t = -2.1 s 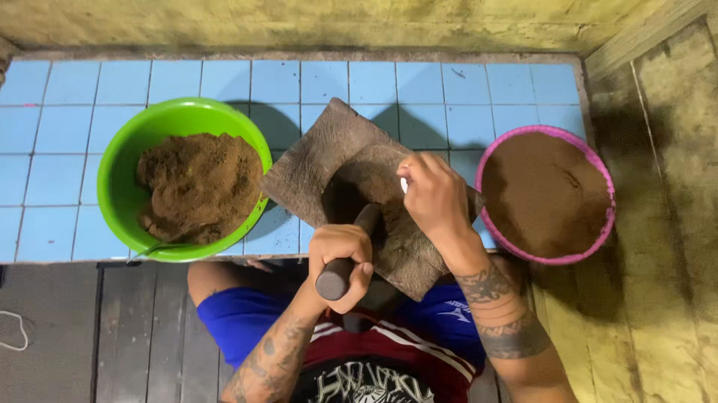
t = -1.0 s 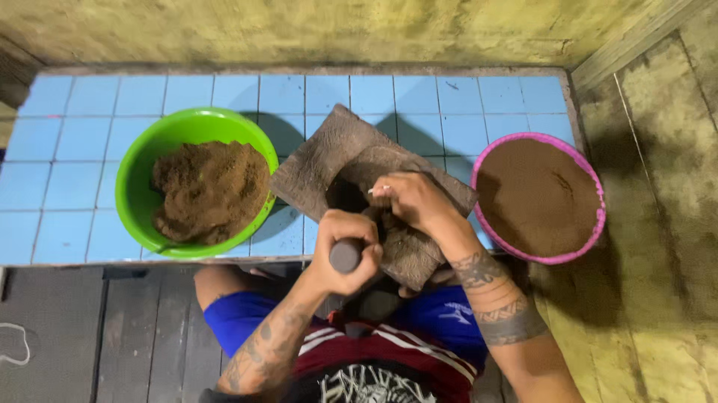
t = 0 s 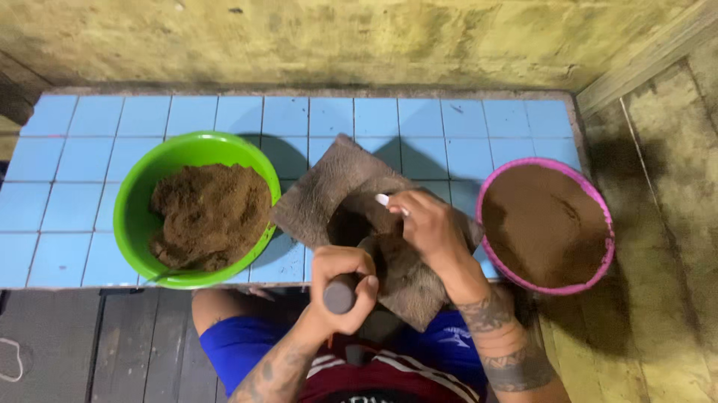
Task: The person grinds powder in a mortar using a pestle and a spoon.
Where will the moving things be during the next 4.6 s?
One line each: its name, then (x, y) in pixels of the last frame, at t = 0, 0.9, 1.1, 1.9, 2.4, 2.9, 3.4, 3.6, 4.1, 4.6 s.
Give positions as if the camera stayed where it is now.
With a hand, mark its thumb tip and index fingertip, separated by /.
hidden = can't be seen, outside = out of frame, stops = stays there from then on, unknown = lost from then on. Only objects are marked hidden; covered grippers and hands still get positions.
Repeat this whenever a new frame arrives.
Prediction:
dark wooden pestle: (350, 271) (354, 275) (351, 279) (344, 284) (347, 281) (351, 278) (348, 279) (343, 258) (326, 236) (338, 231)
small white plastic spoon: (390, 204) (367, 227) (388, 205) (376, 218) (394, 225) (384, 216) (391, 220) (395, 222) (389, 231) (403, 231)
left hand: (376, 275)/(356, 291) (379, 290)/(363, 306) (375, 294)/(359, 310) (367, 300)/(355, 317) (371, 296)/(356, 312) (372, 293)/(358, 308) (372, 296)/(357, 310) (363, 269)/(355, 282) (332, 222)/(326, 246) (353, 216)/(344, 242)
right hand: (410, 212)/(391, 208) (382, 226)/(367, 226) (400, 200)/(387, 210) (395, 225)/(376, 224) (409, 229)/(395, 233) (387, 227)/(380, 217) (397, 229)/(386, 228) (405, 234)/(399, 232) (382, 242)/(386, 244) (396, 223)/(407, 223)

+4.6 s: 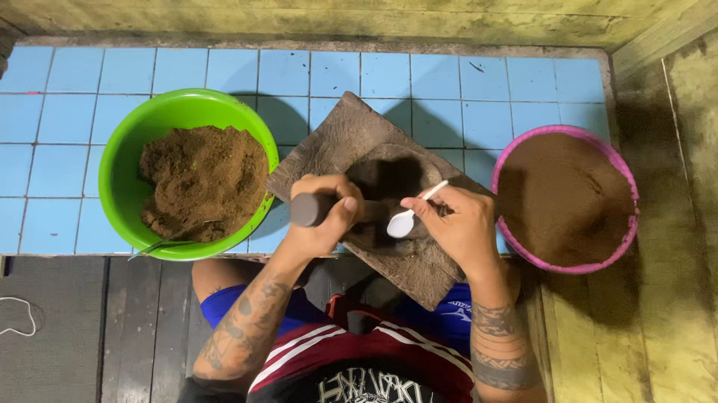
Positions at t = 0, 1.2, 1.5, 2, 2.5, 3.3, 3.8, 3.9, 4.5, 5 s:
dark wooden pestle: (342, 210) (347, 184) (344, 203) (347, 241) (356, 287) (357, 272) (363, 296) (367, 295) (358, 286) (366, 256)
small white plastic spoon: (414, 209) (411, 203) (410, 198) (400, 189) (400, 194) (392, 195) (394, 197) (397, 187) (389, 187) (385, 188)
left hand: (360, 194)/(349, 222) (368, 157)/(361, 183) (364, 182)/(351, 205) (367, 237)/(356, 255) (393, 306)/(368, 324) (386, 303)/(364, 324) (402, 317)/(369, 335) (410, 317)/(369, 334) (394, 301)/(369, 324) (393, 264)/(373, 287)
right hand: (406, 200)/(419, 200) (415, 187)/(413, 185) (416, 183)/(411, 188) (415, 191)/(398, 195) (397, 194)/(395, 197) (395, 182)/(396, 191) (385, 190)/(397, 206) (394, 173)/(398, 186) (385, 174)/(388, 188) (378, 184)/(380, 198)

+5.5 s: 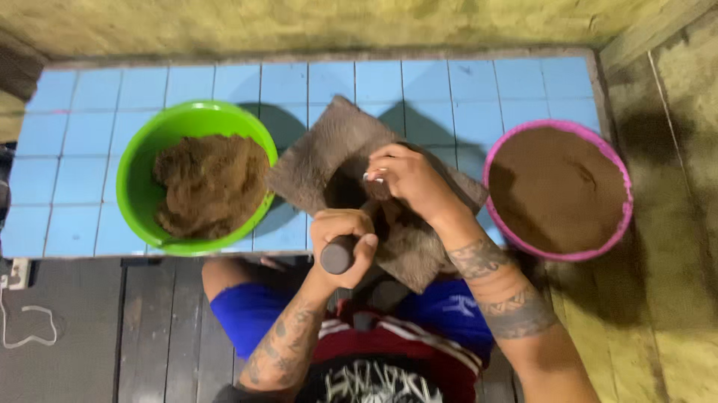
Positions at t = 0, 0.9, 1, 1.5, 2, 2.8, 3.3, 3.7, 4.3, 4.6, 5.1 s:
dark wooden pestle: (351, 232) (351, 251) (342, 277) (352, 253) (333, 235) (341, 235) (349, 241) (336, 259) (338, 266) (343, 229) (320, 264)
small white plastic spoon: (374, 176) (369, 180) (370, 190) (384, 183) (371, 174) (380, 171) (368, 178) (376, 185) (374, 183) (379, 163) (418, 187)
left hand: (376, 232)/(358, 253) (380, 250)/(359, 273) (380, 287)/(345, 306) (384, 257)/(361, 274) (355, 238)/(338, 258) (364, 243)/(346, 262) (375, 245)/(354, 264) (370, 271)/(347, 293) (361, 292)/(336, 320) (361, 228)/(350, 250) (339, 288)/(321, 305)
right hand: (378, 169)/(370, 176) (374, 193)/(375, 196) (381, 196)/(372, 200) (387, 173)/(379, 181) (376, 181)/(376, 191) (380, 167)/(381, 174) (385, 174)/(371, 178) (380, 173)/(375, 178) (374, 169)/(368, 186) (392, 157)/(381, 171) (421, 174)/(418, 181)

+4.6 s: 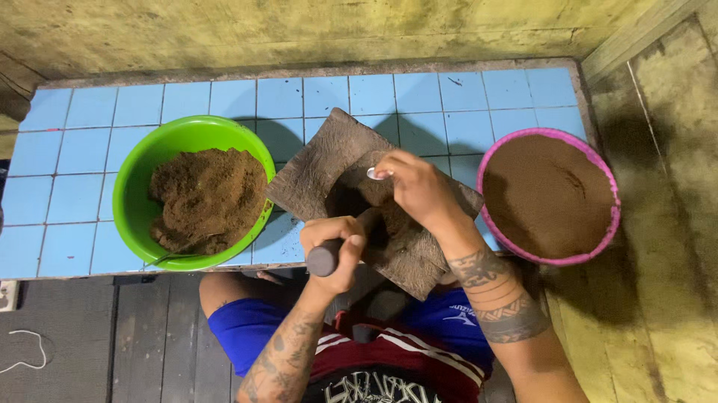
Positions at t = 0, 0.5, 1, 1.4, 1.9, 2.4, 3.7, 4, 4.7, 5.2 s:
dark wooden pestle: (343, 237) (324, 271) (341, 271) (342, 242) (354, 254) (340, 290) (355, 269) (369, 244) (359, 247) (376, 253)
small white plastic spoon: (376, 172) (414, 195) (386, 202) (387, 177) (389, 177) (369, 193) (383, 192) (409, 164) (349, 172) (395, 182)
left hand: (361, 236)/(351, 259) (344, 294)/(326, 312) (371, 289)/(352, 314) (361, 239)/(349, 262) (381, 267)/(366, 286) (375, 329)/(346, 348) (386, 294)/(362, 318) (393, 259)/(375, 278) (386, 255)/(371, 272) (408, 269)/(389, 285)
right hand: (388, 167)/(378, 181) (417, 182)/(414, 189) (380, 192)/(382, 201) (389, 177)/(383, 180) (387, 167)/(383, 172) (362, 189)/(361, 193) (384, 186)/(369, 189) (411, 152)/(409, 161) (352, 160)/(341, 171) (402, 176)/(393, 192)

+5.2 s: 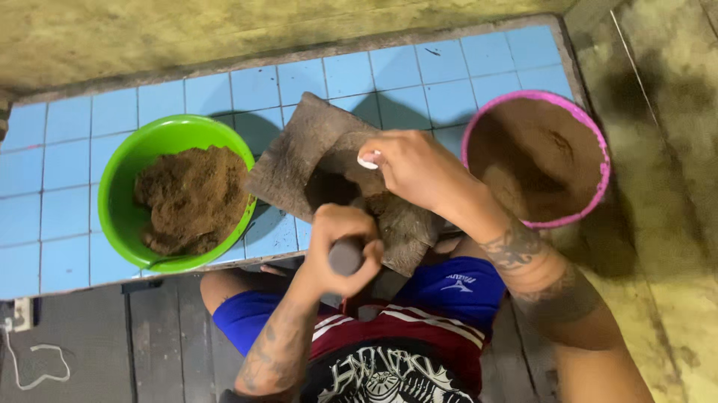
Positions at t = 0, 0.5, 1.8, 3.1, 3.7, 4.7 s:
dark wooden pestle: (349, 232) (318, 262) (312, 252) (313, 238) (324, 230) (332, 239)
small white plastic spoon: (369, 160) (358, 178) (362, 172) (343, 174) (361, 158) (356, 169)
left hand: (381, 244)/(365, 262) (359, 285)/(337, 307) (345, 268)/(325, 289) (345, 257)/(324, 275) (346, 229)/(334, 257) (360, 255)/(348, 272)
right hand: (375, 153)/(368, 170) (348, 172)/(349, 179) (354, 161)/(350, 172) (336, 162)/(340, 173) (359, 140)/(357, 153) (358, 162)/(352, 172)

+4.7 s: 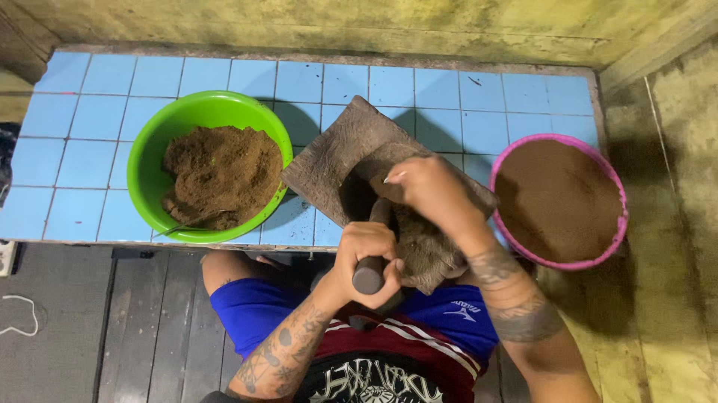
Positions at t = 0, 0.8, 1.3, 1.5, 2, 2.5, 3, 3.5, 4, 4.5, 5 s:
dark wooden pestle: (375, 240) (376, 248) (380, 230) (378, 228) (368, 228) (355, 241) (375, 229) (368, 230) (375, 235) (380, 243) (363, 239)
small white plastic spoon: (393, 179) (401, 189) (397, 176) (396, 180) (379, 195) (385, 195) (389, 191) (385, 193) (391, 187) (395, 178) (390, 175)
left hand: (402, 260)/(384, 276) (402, 268)/(383, 281) (407, 247)/(383, 258) (405, 244)/(383, 255) (392, 240)/(373, 257) (390, 258)/(360, 282) (404, 243)/(382, 263) (393, 241)/(372, 259) (404, 257)/(382, 272) (414, 267)/(388, 278) (397, 257)/(369, 279)
right hand: (397, 172)/(388, 181) (404, 183)/(395, 191) (410, 183)/(397, 185) (406, 182)/(393, 183) (390, 207)/(382, 205) (392, 200)/(393, 206) (403, 195)/(389, 196) (392, 201)/(391, 203) (391, 186)/(389, 186) (414, 179)/(397, 182) (396, 174)/(386, 183)

